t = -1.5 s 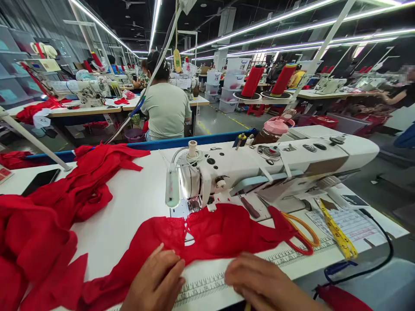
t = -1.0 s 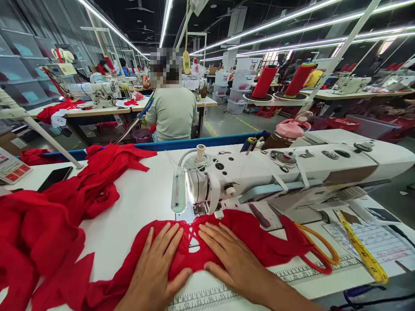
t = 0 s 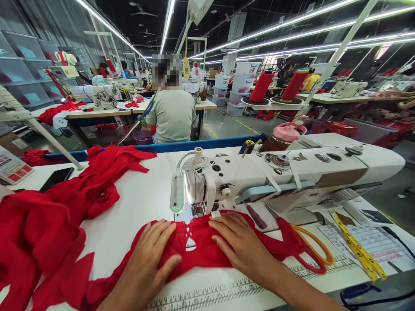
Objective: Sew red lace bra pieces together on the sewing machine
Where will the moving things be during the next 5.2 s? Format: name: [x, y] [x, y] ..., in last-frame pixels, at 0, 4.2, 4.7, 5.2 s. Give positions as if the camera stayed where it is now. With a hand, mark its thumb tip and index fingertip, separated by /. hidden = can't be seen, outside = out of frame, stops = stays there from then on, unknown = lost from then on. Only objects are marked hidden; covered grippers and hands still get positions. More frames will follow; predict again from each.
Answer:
red lace bra: [191, 240] hidden hidden outside

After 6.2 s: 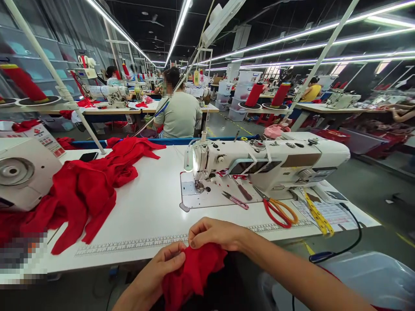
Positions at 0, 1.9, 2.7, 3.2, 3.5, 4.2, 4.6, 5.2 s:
red lace bra: [193, 270] [142, 186] [170, 194] [171, 195] [169, 193] [158, 199] [151, 185] [172, 194]
left hand: [187, 251]/[187, 256] [144, 199]/[158, 197] [199, 219]/[194, 201] [197, 214]/[193, 203] [187, 205]/[190, 207] [174, 212]/[174, 206] [158, 193]/[164, 195] [196, 219]/[195, 200]
right hand: [193, 249]/[191, 246] [164, 190]/[168, 195] [201, 198]/[196, 196] [208, 201]/[205, 203] [197, 204]/[191, 198] [184, 205]/[182, 208] [175, 191]/[173, 196] [198, 206]/[196, 201]

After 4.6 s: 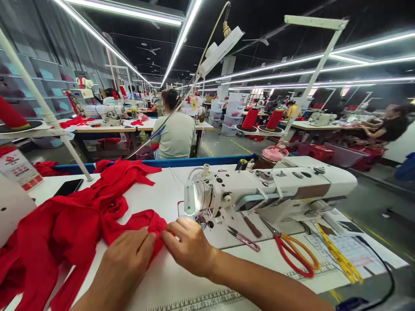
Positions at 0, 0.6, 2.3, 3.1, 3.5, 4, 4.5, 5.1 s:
red lace bra: [143, 233] [168, 238] [169, 230] stops
left hand: [151, 246]/[159, 247] [200, 276]/[196, 245] [195, 247]/[195, 228] unknown
right hand: [172, 238]/[169, 245] [201, 255]/[198, 247] [209, 235]/[203, 229] [209, 233]/[204, 229] [208, 236]/[204, 231] [209, 238]/[205, 236] [212, 240]/[205, 239] [212, 241]/[206, 239]

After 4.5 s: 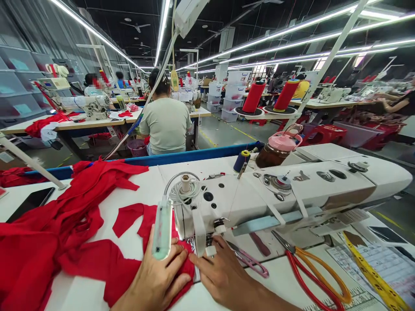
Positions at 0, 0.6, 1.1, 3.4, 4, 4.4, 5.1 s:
red lace bra: [144, 255] [145, 253] [145, 255] [139, 245] [132, 282] [123, 305] outside
left hand: [185, 270]/[189, 256] [188, 279]/[188, 255] [198, 287]/[191, 260] unknown

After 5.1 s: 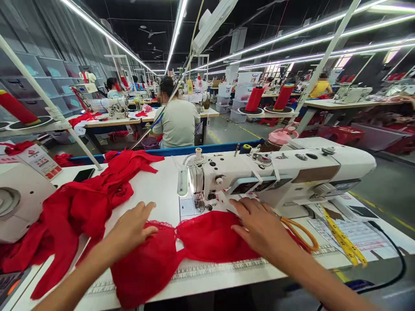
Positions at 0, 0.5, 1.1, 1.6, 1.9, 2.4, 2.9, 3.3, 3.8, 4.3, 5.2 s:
red lace bra: [182, 242] [192, 243] [193, 244] [194, 237] [192, 241] [193, 247] [192, 249] stops
left hand: [151, 227]/[154, 216] [183, 250]/[186, 222] [183, 258]/[183, 232] [148, 238]/[165, 220] [99, 255]/[122, 229] [186, 249]/[191, 233] [183, 259]/[184, 224] [180, 253]/[183, 224] [180, 271]/[185, 225] stops
right hand: [236, 224]/[228, 210] [214, 247]/[205, 235] [203, 255]/[195, 238] [208, 244]/[200, 247] [208, 250]/[197, 247] [195, 255]/[189, 237] [201, 264]/[191, 228] [205, 256]/[192, 226] [205, 260]/[191, 225] stops

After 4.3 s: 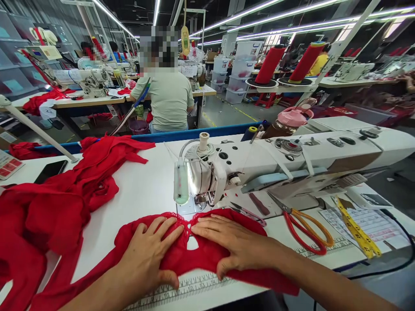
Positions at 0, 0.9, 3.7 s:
red lace bra: [192, 244] [195, 244] [193, 234]

